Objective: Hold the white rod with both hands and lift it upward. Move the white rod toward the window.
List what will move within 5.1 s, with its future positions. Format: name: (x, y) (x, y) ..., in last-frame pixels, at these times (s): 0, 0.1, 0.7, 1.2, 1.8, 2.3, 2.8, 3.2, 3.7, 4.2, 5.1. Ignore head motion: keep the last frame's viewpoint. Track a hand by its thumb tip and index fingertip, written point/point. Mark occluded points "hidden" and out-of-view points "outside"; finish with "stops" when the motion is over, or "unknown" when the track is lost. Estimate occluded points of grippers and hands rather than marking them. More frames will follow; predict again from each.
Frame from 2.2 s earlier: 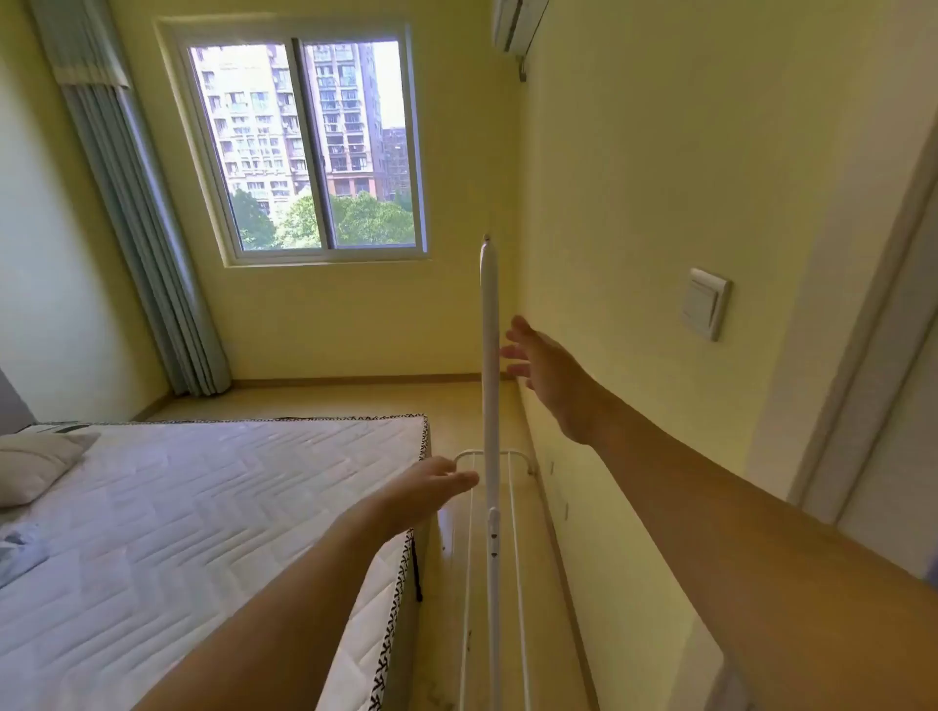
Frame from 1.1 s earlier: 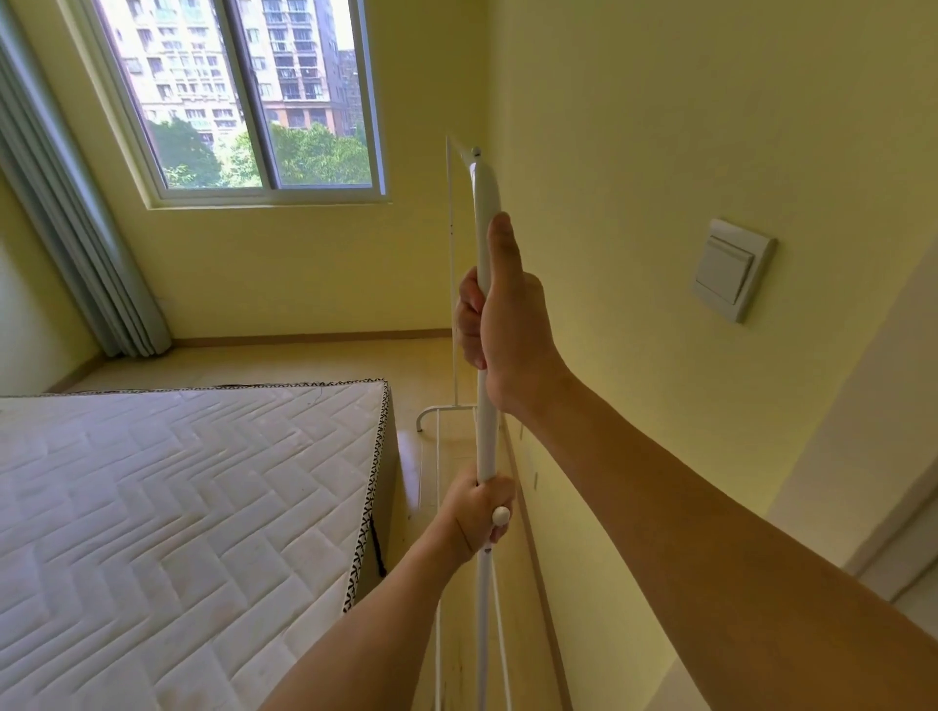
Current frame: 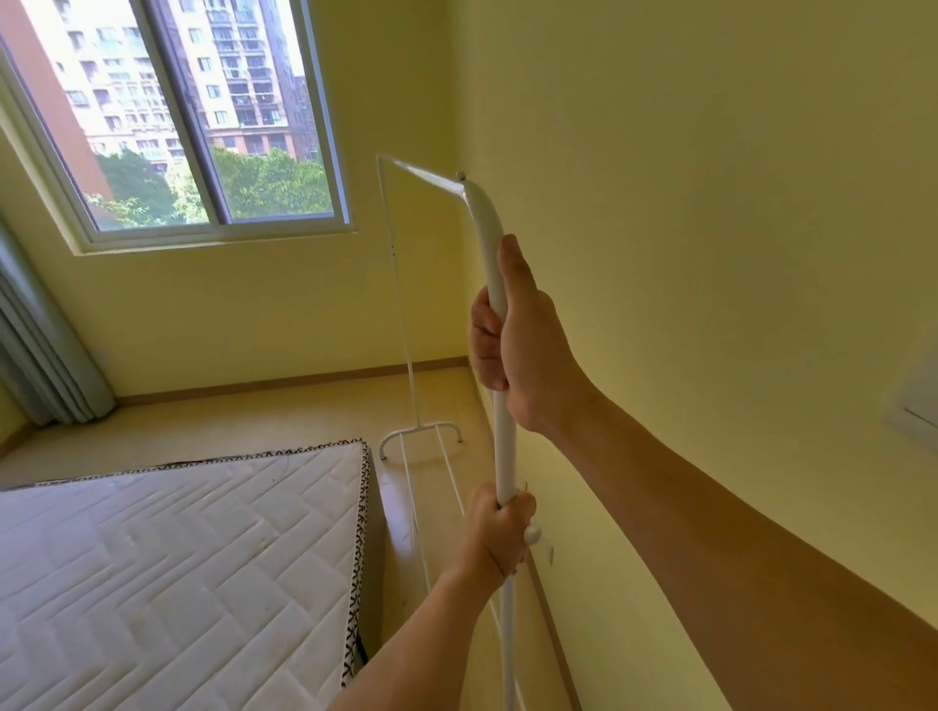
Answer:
white metal clothes rack: (504, 437) (499, 414) (473, 348) (447, 313) (446, 284) (430, 264) (430, 248) (433, 241) (424, 231) (418, 222) (417, 211)
left hand: (523, 509)/(514, 520) (517, 486)/(511, 498) (490, 407)/(486, 414) (463, 368)/(455, 371) (459, 328)/(457, 333) (442, 303)/(439, 308) (440, 284)/(440, 288) (440, 275)/(440, 277) (430, 260)/(431, 263) (423, 251)/(425, 252) (421, 235)/(424, 238)
right hand: (505, 240)/(502, 322) (500, 230)/(498, 303) (468, 202)/(469, 255) (436, 191)/(438, 234) (438, 181)/(442, 216) (419, 174)/(422, 204) (421, 169)/(425, 195) (425, 167)/(429, 192) (414, 164)/(420, 186) (409, 163)/(414, 182) (408, 159)/(414, 175)

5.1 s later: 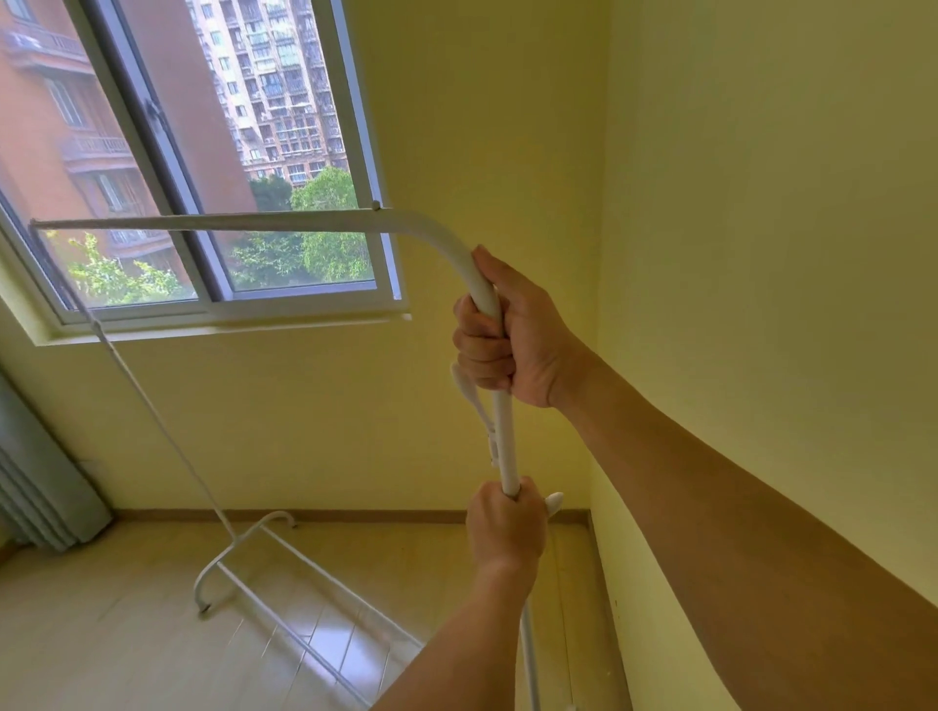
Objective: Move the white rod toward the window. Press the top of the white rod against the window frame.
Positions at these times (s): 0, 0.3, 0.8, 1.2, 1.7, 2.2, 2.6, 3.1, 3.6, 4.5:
white metal clothes rack: (504, 432) (491, 368) (490, 321) (494, 287) (488, 269) (443, 265) (406, 267) (348, 274) (287, 282) (190, 290)
left hand: (517, 480)/(529, 507) (504, 416)/(513, 435) (499, 367)/(506, 380) (502, 330)/(509, 340) (493, 308)/(499, 318) (451, 302)/(455, 312) (415, 299)/(420, 312) (359, 310)/(360, 313) (303, 320)/(308, 324) (208, 325)/(210, 328)
right hand: (473, 253)/(497, 326) (459, 223)/(481, 278) (471, 208)/(482, 250) (478, 193)/(488, 227) (474, 191)/(483, 217) (428, 192)/(438, 216) (386, 197)/(400, 220) (325, 203)/(334, 231) (262, 210)/(271, 238) (156, 226)/(169, 246)

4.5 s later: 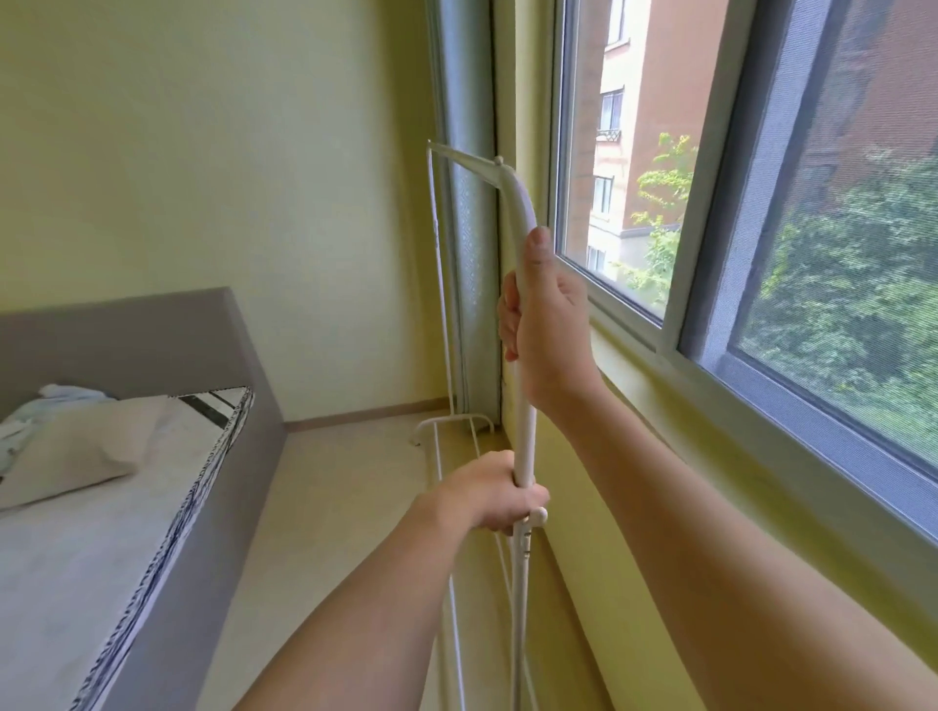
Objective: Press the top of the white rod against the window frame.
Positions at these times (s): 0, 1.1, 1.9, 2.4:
white metal clothes rack: (525, 428) (487, 329) (489, 326) (485, 333)
left hand: (534, 498)/(528, 514) (497, 388)/(490, 395) (499, 387)/(490, 400) (503, 394)/(492, 402)
right hand: (535, 233)/(528, 306) (488, 197)/(484, 242) (490, 204)/(489, 241) (487, 210)/(479, 246)

